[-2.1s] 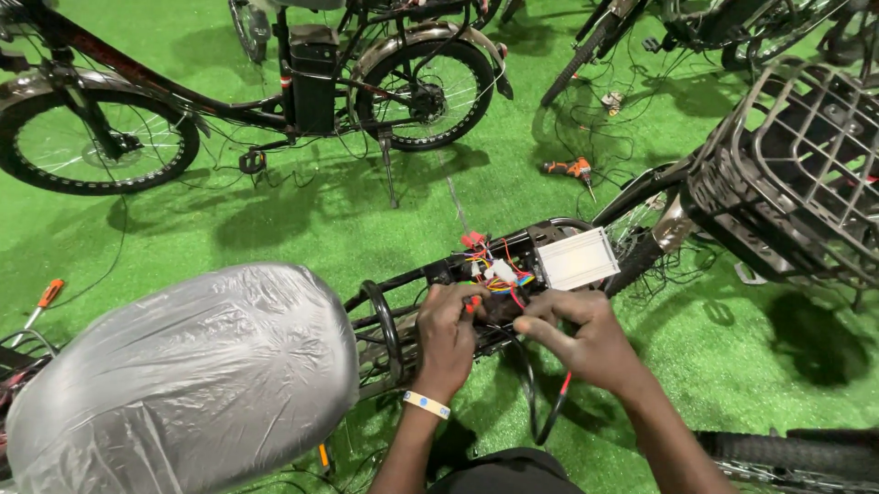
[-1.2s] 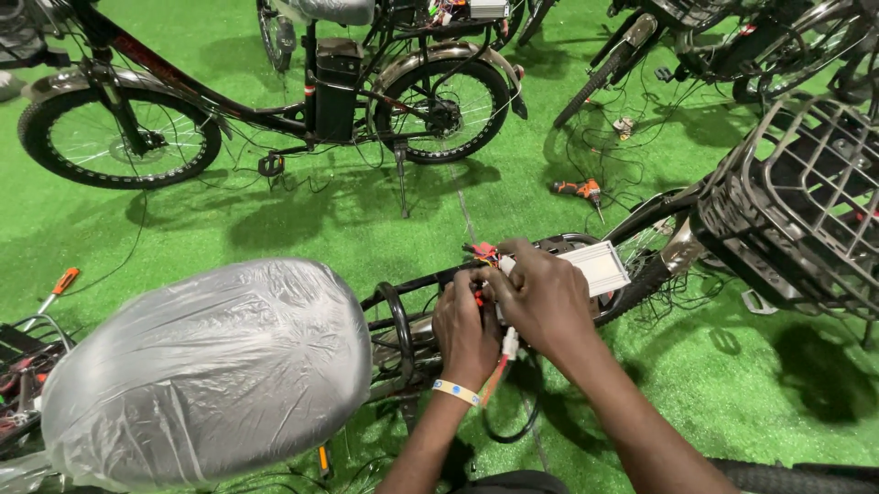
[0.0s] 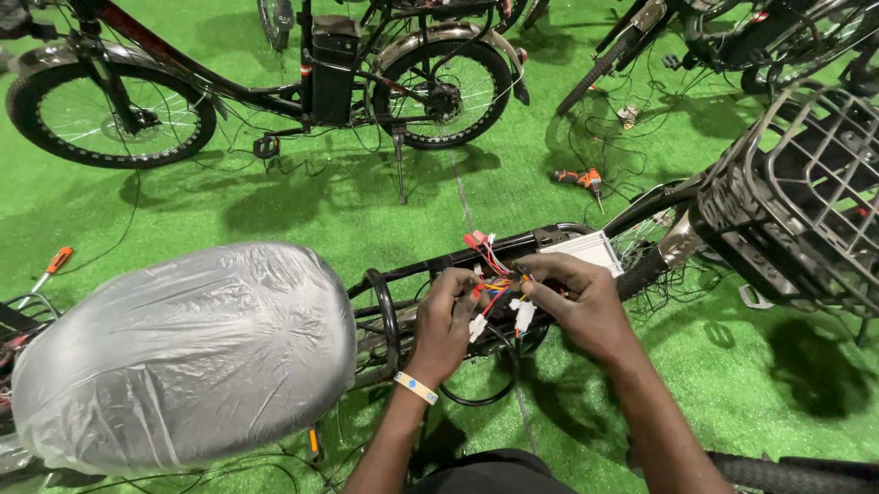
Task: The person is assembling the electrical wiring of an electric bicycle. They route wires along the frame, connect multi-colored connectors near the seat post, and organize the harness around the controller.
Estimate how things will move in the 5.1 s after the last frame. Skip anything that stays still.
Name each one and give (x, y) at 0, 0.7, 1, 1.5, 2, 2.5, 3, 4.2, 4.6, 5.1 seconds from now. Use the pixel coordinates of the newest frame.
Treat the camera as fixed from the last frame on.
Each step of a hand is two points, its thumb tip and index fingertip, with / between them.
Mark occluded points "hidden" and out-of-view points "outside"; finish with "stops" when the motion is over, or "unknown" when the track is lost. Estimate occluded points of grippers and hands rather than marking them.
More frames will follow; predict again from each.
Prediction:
left hand: (471, 294)/(482, 286) (496, 297)/(499, 292) (499, 307)/(494, 308) (488, 291)/(475, 300) (480, 289)/(466, 290) (479, 290)/(466, 283) (479, 295)/(463, 279) (482, 297)/(453, 283) (479, 302)/(457, 301) (482, 304)/(464, 313)
right hand: (524, 291)/(522, 263) (505, 301)/(501, 280) (513, 294)/(507, 286) (510, 311)/(517, 279) (524, 296)/(515, 274) (514, 309)/(510, 295) (516, 310)/(510, 295) (518, 310)/(511, 298) stops

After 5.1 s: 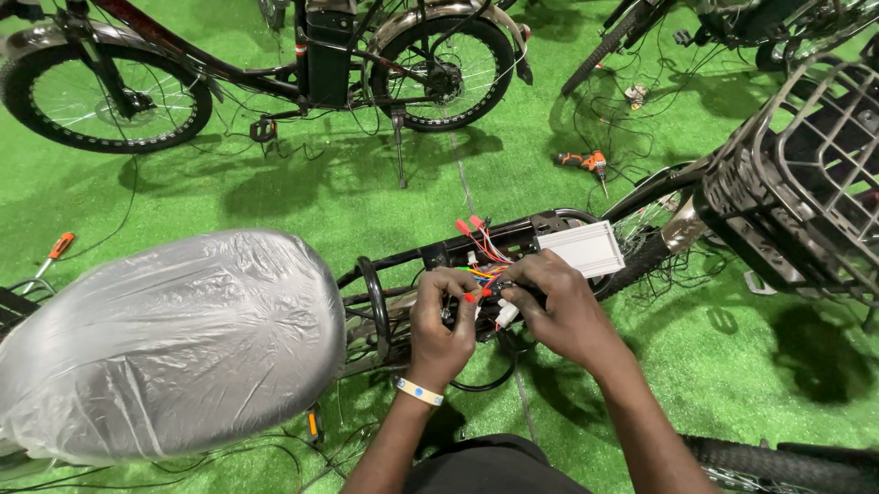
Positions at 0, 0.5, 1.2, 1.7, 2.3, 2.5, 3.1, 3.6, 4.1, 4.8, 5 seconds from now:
left hand: (476, 288)/(457, 297) (477, 287)/(456, 296) (462, 282)/(451, 281) (470, 280)/(466, 275) (484, 287)/(474, 273) (489, 290)/(479, 274) (480, 289)/(479, 278) (480, 286)/(480, 284) (477, 286)/(484, 289) (488, 289)/(482, 285) (468, 277)/(472, 272)
right hand: (509, 295)/(507, 287) (504, 299)/(502, 291) (512, 276)/(511, 255) (510, 286)/(502, 271) (509, 287)/(503, 275) (509, 286)/(504, 274) (507, 288)/(503, 276) (505, 287)/(500, 277) (504, 286)/(500, 280) (501, 284)/(497, 280) (514, 278)/(512, 248)

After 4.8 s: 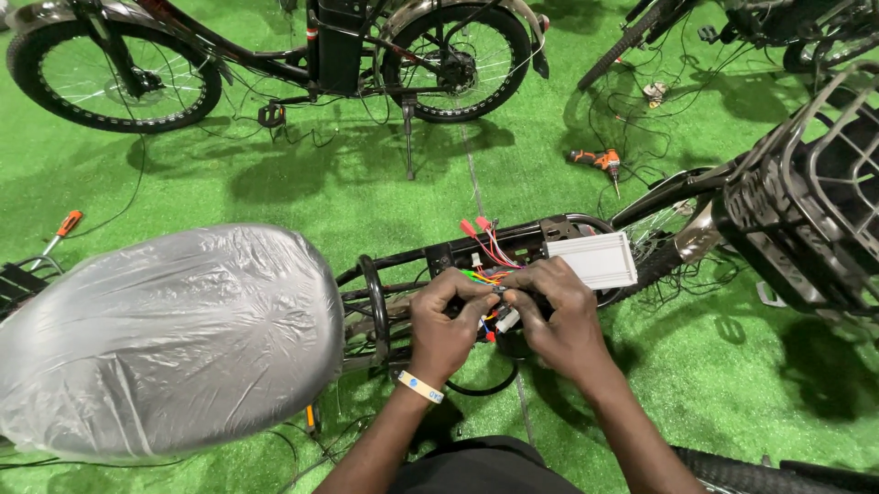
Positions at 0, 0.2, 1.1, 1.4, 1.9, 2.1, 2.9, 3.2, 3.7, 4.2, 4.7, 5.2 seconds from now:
left hand: (494, 293)/(489, 290) (474, 280)/(479, 275) (445, 278)/(446, 277) (448, 278)/(449, 278) (455, 283)/(458, 282) (456, 284)/(458, 280) (462, 292)/(462, 287) (465, 301)/(466, 288) (475, 300)/(480, 297) stops
right hand: (508, 289)/(504, 285) (521, 284)/(521, 252) (522, 282)/(523, 246) (499, 302)/(504, 273) (478, 308)/(485, 303) (485, 300)/(497, 299) (501, 294)/(497, 283) (507, 305)/(505, 290) (497, 303)/(495, 288) (500, 306)/(494, 294) (497, 307)/(500, 295) (506, 299)/(502, 296)

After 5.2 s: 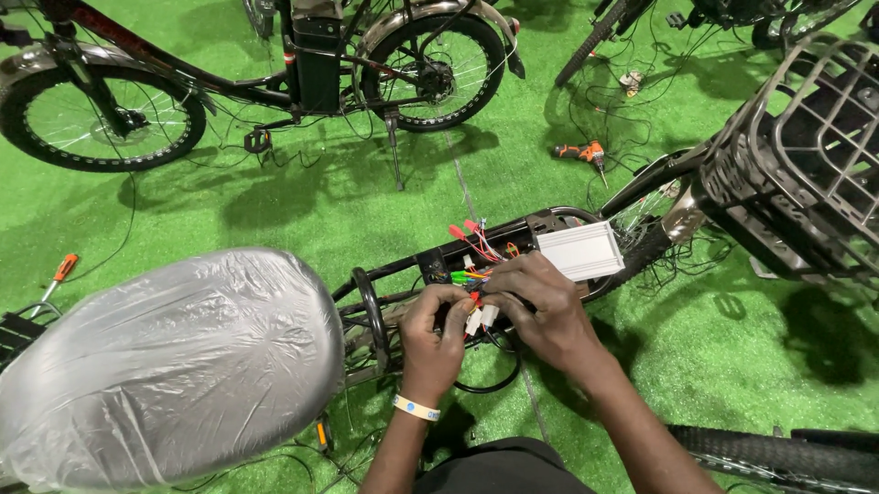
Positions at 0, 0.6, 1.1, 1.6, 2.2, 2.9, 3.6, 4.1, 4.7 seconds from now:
multi-colored wire harness with connectors: (479, 283) (479, 283) (478, 283) (481, 286) (481, 287) (486, 278) (476, 286) (472, 251) (472, 251)
left hand: (465, 297)/(468, 299) (464, 296)/(468, 300) (466, 300)/(470, 306) (469, 302)/(472, 309) (471, 303)/(470, 308) (430, 279)/(433, 279) (443, 288)/(447, 280) (392, 430)/(388, 408) (288, 465)/(297, 431)
right hand: (490, 293)/(486, 291) (497, 297)/(484, 296) (500, 297)/(487, 294) (508, 300)/(494, 297) (498, 304)/(499, 306) (519, 275)/(526, 266) (472, 337)/(485, 286) (441, 359)/(449, 311) (428, 395)/(451, 321)

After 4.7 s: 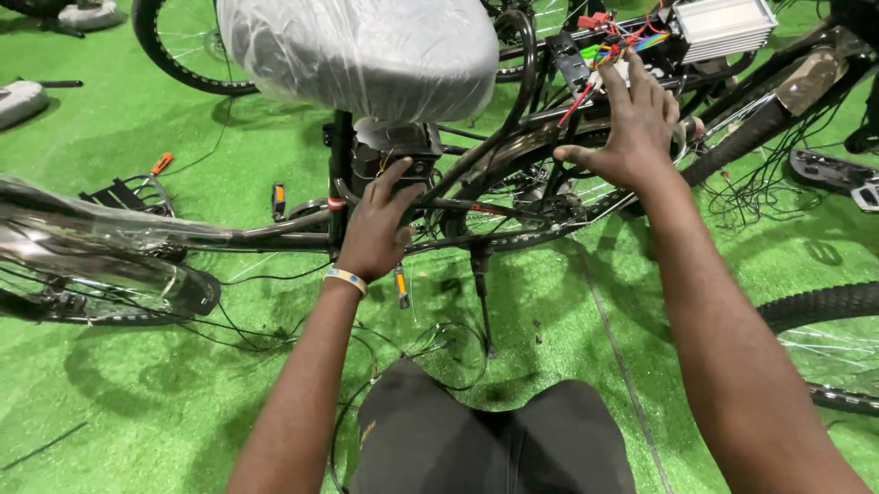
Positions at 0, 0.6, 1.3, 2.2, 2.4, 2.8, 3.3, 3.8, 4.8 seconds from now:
long thin black cables: (282, 343) (282, 343) (282, 343) (288, 314) (280, 313) (212, 269) (198, 299) (228, 338) (244, 358)
left hand: (402, 233)/(421, 186) (407, 236)/(413, 203) (300, 327)/(285, 307) (296, 331)/(302, 328) (294, 343)/(303, 335) (159, 279)/(131, 276) (129, 280)/(134, 268) (142, 342)/(140, 322) (182, 351)/(181, 352)
right hand: (558, 157)/(599, 62) (536, 152)/(596, 53) (367, 312)/(370, 283) (239, 278)/(235, 261) (202, 281)/(197, 272) (213, 277)/(215, 270) (205, 324)/(201, 324) (266, 369)/(273, 364) (394, 260)/(384, 243)

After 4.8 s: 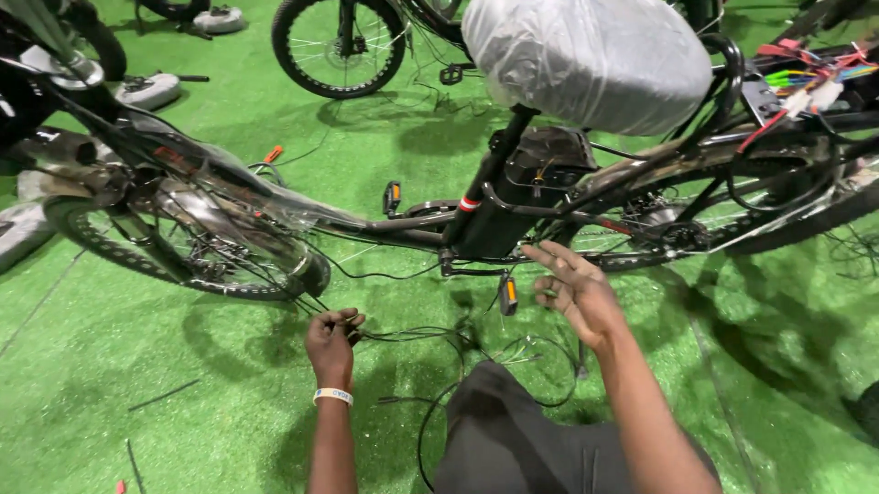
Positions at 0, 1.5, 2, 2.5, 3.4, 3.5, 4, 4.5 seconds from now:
long thin black cables: (378, 335) (393, 310) (462, 275) (450, 336) (462, 354) (456, 366) (408, 351) (363, 339)
left hand: (336, 316)/(337, 317) (378, 306)/(383, 305) (415, 238)/(432, 238) (403, 328)/(412, 327) (500, 372)/(508, 360) (485, 370)/(498, 376) (414, 351)/(425, 344) (390, 355)/(394, 349)
right hand: (560, 261)/(546, 244) (510, 262)/(508, 248) (464, 316)/(461, 307) (602, 321)/(600, 316) (508, 362)/(497, 361) (502, 361)/(493, 360) (495, 349)/(499, 323) (363, 337)/(357, 333)

